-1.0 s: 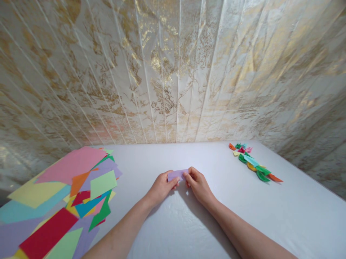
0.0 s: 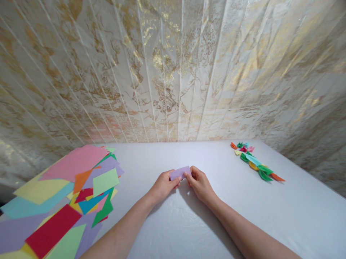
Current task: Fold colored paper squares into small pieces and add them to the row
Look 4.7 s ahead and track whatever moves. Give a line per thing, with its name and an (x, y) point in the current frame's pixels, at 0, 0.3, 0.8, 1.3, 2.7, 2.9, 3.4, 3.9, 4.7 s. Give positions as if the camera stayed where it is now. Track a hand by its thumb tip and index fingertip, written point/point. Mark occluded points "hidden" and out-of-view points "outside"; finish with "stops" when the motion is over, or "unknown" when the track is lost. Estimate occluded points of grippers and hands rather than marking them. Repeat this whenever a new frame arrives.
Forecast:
small lavender folded paper: (180, 173) (180, 172) (181, 173) (178, 170) (182, 167) (184, 165) (176, 169) (179, 174) (183, 174)
left hand: (183, 178)/(180, 181) (183, 177)/(180, 180) (184, 176)/(180, 181) (182, 175)/(178, 179) (175, 171)/(173, 172) (171, 165)/(169, 168) (177, 169)/(176, 169) (180, 171)/(178, 177) (181, 175)/(182, 184)
right hand: (185, 172)/(189, 179) (181, 177)/(184, 178) (185, 177)/(186, 179) (190, 169)/(190, 172) (186, 172)/(189, 177) (187, 171)/(191, 176) (189, 170)/(185, 166) (185, 180)/(178, 175) (183, 174)/(187, 179)

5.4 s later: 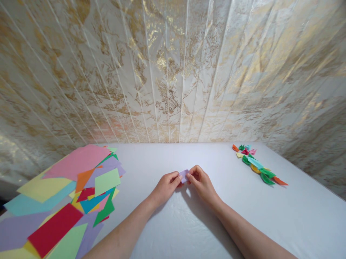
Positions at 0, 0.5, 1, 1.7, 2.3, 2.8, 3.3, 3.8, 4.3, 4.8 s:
small lavender folded paper: (184, 176) (183, 176) (183, 175) (183, 176) (184, 173) (184, 175) (182, 185) (178, 177) (181, 178) (180, 181)
left hand: (185, 176)/(183, 185) (183, 175)/(183, 181) (182, 175)/(182, 182) (181, 176)/(182, 180) (182, 175)/(183, 178) (184, 180)/(183, 182) (184, 179)/(183, 182) (178, 172)/(176, 175) (181, 175)/(179, 176) (182, 181)/(183, 182)
right hand: (187, 174)/(190, 177) (186, 174)/(189, 178) (186, 174)/(189, 175) (185, 177)/(188, 181) (188, 172)/(189, 180) (187, 173)/(189, 177) (187, 181)/(186, 184) (192, 178)/(191, 179) (186, 179)/(187, 182) (185, 182)/(185, 184)

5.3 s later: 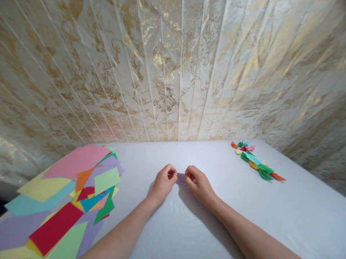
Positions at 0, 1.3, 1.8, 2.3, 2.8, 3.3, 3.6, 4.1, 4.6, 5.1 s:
small lavender folded paper: (181, 178) (181, 178) (182, 178) (179, 171) (179, 171) (182, 171) (181, 170) (182, 168) (180, 168) (180, 171)
right hand: (188, 178)/(187, 180) (185, 177)/(184, 179) (188, 179)/(185, 179) (189, 174)/(186, 173) (189, 174)/(184, 173) (186, 170)/(184, 177) (186, 174)/(184, 178) (185, 173)/(184, 173) (185, 174)/(185, 174) (186, 176)/(182, 175)

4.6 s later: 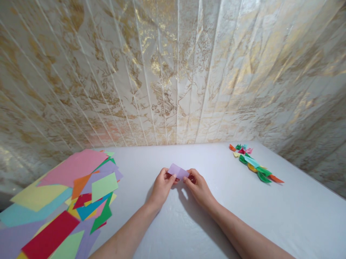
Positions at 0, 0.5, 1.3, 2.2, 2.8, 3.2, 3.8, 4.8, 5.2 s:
small lavender folded paper: (178, 172) (179, 176) (181, 175) (182, 176) (183, 178) (184, 176) (182, 175) (183, 177) (182, 180)
left hand: (177, 174)/(174, 174) (179, 176)/(177, 180) (179, 176)/(178, 178) (184, 179)/(182, 185) (184, 180)/(182, 186) (183, 179)/(181, 185) (183, 178)/(181, 184) (182, 175)/(182, 183) (183, 181)/(182, 181)
right hand: (184, 178)/(183, 179) (185, 181)/(180, 180) (187, 179)/(180, 167) (183, 176)/(185, 180) (184, 176)/(186, 178) (183, 179)/(186, 182) (184, 173)/(185, 182) (186, 171)/(187, 181) (185, 173)/(183, 181)

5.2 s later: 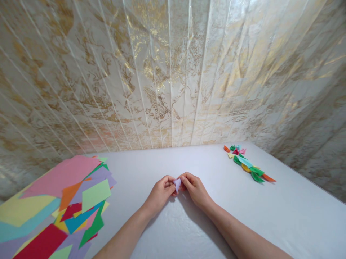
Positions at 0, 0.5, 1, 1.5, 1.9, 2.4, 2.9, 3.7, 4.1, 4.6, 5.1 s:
small lavender folded paper: (177, 184) (174, 181) (175, 182) (176, 181) (176, 181) (174, 180) (176, 177) (176, 179) stops
left hand: (178, 185)/(178, 186) (174, 183)/(170, 186) (176, 181)/(172, 184) (176, 179)/(178, 180) (177, 182)/(177, 183) (176, 181)/(173, 184) (174, 180)/(170, 183) (176, 181)/(172, 184) (176, 180)/(172, 183) (174, 180)/(172, 181) (171, 181)/(171, 178)
right hand: (180, 177)/(179, 184) (176, 184)/(175, 177) (180, 181)/(177, 175) (182, 180)/(178, 174) (182, 180)/(178, 175) (179, 181)/(179, 186) (182, 180)/(184, 183) (184, 182)/(178, 175) (186, 183)/(180, 178) (181, 185)/(174, 183) (182, 187)/(171, 184)

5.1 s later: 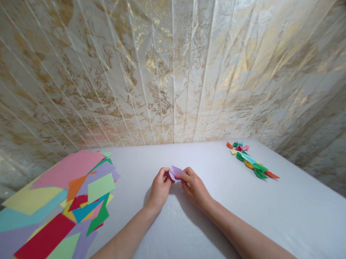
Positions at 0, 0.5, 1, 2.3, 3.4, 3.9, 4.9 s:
left hand: (173, 176)/(173, 173) (176, 180)/(179, 182) (179, 181)/(179, 183) (179, 176)/(179, 185) (180, 177)/(175, 182) (177, 174)/(174, 177) (176, 172)/(174, 178)
right hand: (184, 182)/(173, 179) (186, 182)/(178, 176) (182, 179)/(181, 177) (183, 176)/(181, 172) (178, 178)/(181, 181) (181, 177)/(183, 179) (184, 175)/(180, 170)

